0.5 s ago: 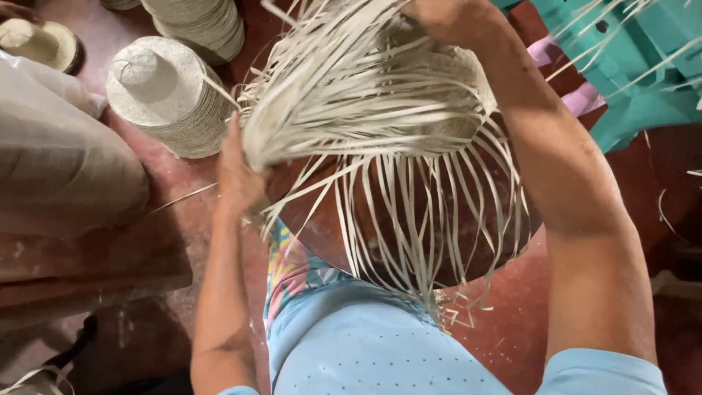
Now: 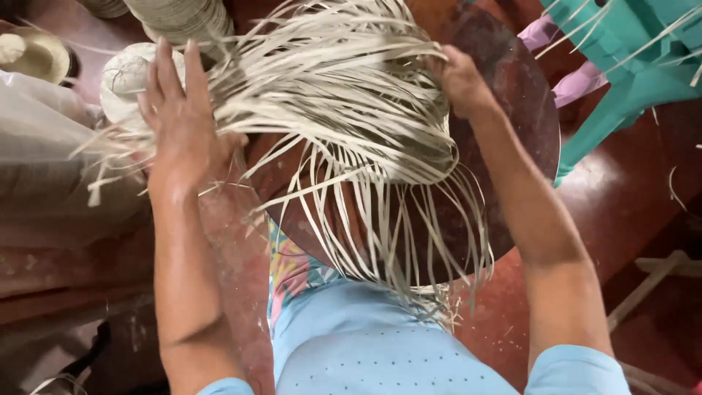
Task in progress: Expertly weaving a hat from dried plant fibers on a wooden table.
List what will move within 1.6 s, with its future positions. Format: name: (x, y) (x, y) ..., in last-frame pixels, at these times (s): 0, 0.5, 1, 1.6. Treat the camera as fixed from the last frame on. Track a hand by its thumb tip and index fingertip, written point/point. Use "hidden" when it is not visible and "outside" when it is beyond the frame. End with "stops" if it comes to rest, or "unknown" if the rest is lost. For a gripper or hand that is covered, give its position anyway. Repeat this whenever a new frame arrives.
partly woven straw hat with loose fibers: (349, 101) (349, 101) (352, 116) (391, 133)
left hand: (215, 138)/(186, 42) (332, 195)/(304, 151) (251, 180)/(240, 161) (250, 70)/(209, 46)
right hand: (424, 57)/(423, 56) (427, 102)/(443, 58) (426, 126)/(428, 97) (486, 185)/(487, 151)

